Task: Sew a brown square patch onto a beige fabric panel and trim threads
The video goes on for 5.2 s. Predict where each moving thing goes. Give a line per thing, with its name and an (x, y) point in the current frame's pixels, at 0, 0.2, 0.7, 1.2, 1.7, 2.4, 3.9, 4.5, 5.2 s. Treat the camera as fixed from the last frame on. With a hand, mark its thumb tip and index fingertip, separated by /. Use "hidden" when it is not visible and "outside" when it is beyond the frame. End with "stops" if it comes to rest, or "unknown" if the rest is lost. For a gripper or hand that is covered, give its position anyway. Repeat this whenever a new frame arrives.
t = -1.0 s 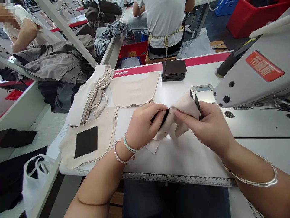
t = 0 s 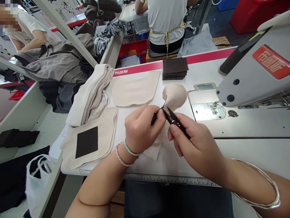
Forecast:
beige fabric panel: (171, 103) (172, 102) (172, 102) (172, 103) (171, 117) (177, 125) (167, 133) (181, 136) (171, 149)
dark brown square patch: (155, 117) (155, 118) (158, 119) (159, 120) (157, 119) (161, 111) (157, 134) (164, 134) (159, 133)
black thread snips: (177, 122) (177, 121) (176, 118) (175, 118) (190, 105) (202, 103) (187, 114) (199, 105) (174, 123)
left hand: (159, 110)/(160, 115) (160, 111)/(161, 117) (163, 112)/(163, 117) (164, 113)/(165, 118) (161, 112)/(163, 117) (156, 109)/(157, 112) (162, 112)/(159, 121) (163, 113)/(153, 124) (161, 112)/(157, 124)
right hand: (170, 125)/(170, 133) (172, 124)/(171, 132) (174, 121)/(170, 127) (171, 113)/(171, 122) (173, 110)/(188, 116) (173, 111)/(177, 116) (168, 123)/(179, 107) (176, 115)/(180, 118) (169, 127)/(170, 140)

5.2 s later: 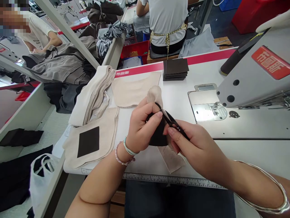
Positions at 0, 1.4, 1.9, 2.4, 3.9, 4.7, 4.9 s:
beige fabric panel: (170, 148) (169, 149) (166, 147) (168, 141) (177, 141) (166, 139) (167, 139)
dark brown square patch: (158, 133) (158, 135) (158, 137) (159, 138) (160, 138) (156, 139) (156, 139)
black thread snips: (174, 124) (175, 124) (171, 123) (170, 121) (195, 110) (175, 125) (175, 125)
left hand: (160, 112)/(156, 124) (162, 113)/(158, 125) (163, 116)/(157, 127) (163, 117)/(157, 127) (165, 119)/(158, 128) (161, 118)/(154, 129) (161, 118)/(155, 130)
right hand: (168, 127)/(169, 140) (167, 126)/(169, 138) (175, 120)/(172, 139) (169, 123)/(170, 137) (179, 114)/(182, 121) (170, 127)/(171, 139) (170, 127)/(171, 140)

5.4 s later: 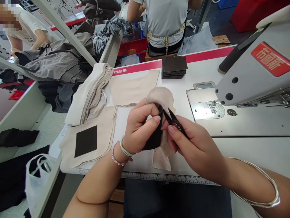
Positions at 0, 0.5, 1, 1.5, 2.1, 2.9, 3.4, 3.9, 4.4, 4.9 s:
beige fabric panel: (164, 139) (164, 138) (166, 138) (166, 138) (169, 133) (171, 139) (176, 141) (158, 155) (159, 147) (160, 144)
dark brown square patch: (155, 137) (154, 138) (155, 140) (155, 140) (157, 139) (152, 138) (165, 133) (150, 139) (146, 133) (152, 129)
black thread snips: (176, 123) (169, 120) (167, 120) (167, 121) (192, 115) (198, 109) (197, 104) (192, 99) (171, 111) (173, 112)
left hand: (160, 117)/(156, 129) (161, 119)/(158, 130) (162, 120)/(152, 130) (161, 121)/(153, 132) (164, 123)/(153, 132) (159, 118)/(151, 127) (167, 117)/(157, 127) (153, 127)/(165, 110) (146, 124)/(154, 105) (137, 120)/(137, 107)
right hand: (168, 126)/(168, 137) (175, 121)/(167, 136) (170, 123)/(167, 135) (169, 124)/(166, 135) (172, 121)/(176, 109) (179, 114)/(183, 120) (179, 110)/(185, 118) (173, 102)/(185, 110) (163, 130)/(178, 117) (177, 122)/(181, 120)

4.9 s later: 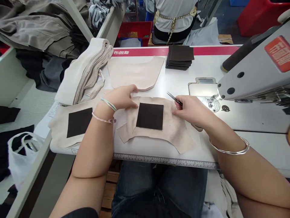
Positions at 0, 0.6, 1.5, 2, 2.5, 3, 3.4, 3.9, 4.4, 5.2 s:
beige fabric panel: (156, 132) (153, 121) (152, 126) stops
black thread snips: (176, 100) (172, 114) (166, 144) (166, 142) (166, 142) (168, 142) (203, 118) (209, 118) stops
left hand: (137, 106)/(138, 93) (135, 136)/(138, 124) (135, 138)/(143, 131) (136, 138)/(145, 130) (152, 133)/(157, 123) (159, 127)/(163, 115) (155, 129)/(159, 121) (156, 144)/(161, 131) (156, 141)/(160, 132) (153, 140)/(158, 134)
right hand: (177, 111)/(182, 109) (165, 116)/(176, 119) (170, 131)/(163, 130) (172, 130)/(163, 128) (171, 131)/(164, 128) (172, 132)/(166, 128) (200, 117)/(202, 111) (164, 122)/(165, 123) (161, 119)/(163, 123) (164, 121)/(165, 125)

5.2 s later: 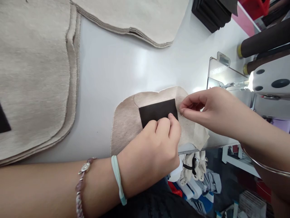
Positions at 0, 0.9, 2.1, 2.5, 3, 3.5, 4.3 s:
left hand: (167, 139)/(171, 128) (172, 141)/(176, 125) (172, 148)/(169, 128) (170, 146)/(170, 127) (168, 145)/(171, 126) (169, 145)/(170, 127) (170, 147)/(172, 130)
right hand: (184, 111)/(184, 117) (210, 141)/(212, 146) (159, 136)/(160, 132) (185, 182)/(177, 177) (186, 126)/(183, 127) (178, 120)/(184, 125) (196, 153)/(195, 156)

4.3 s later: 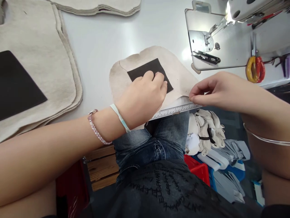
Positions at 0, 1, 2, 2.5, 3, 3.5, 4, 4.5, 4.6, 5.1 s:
left hand: (164, 97)/(165, 87) (148, 88)/(159, 89) (149, 88)/(161, 88) (152, 86)/(160, 88) (145, 86)/(163, 85) (147, 87)/(161, 87) (146, 88)/(161, 90) (149, 90)/(160, 93) stops
right hand: (192, 100)/(192, 103) (199, 168)/(210, 173) unknown

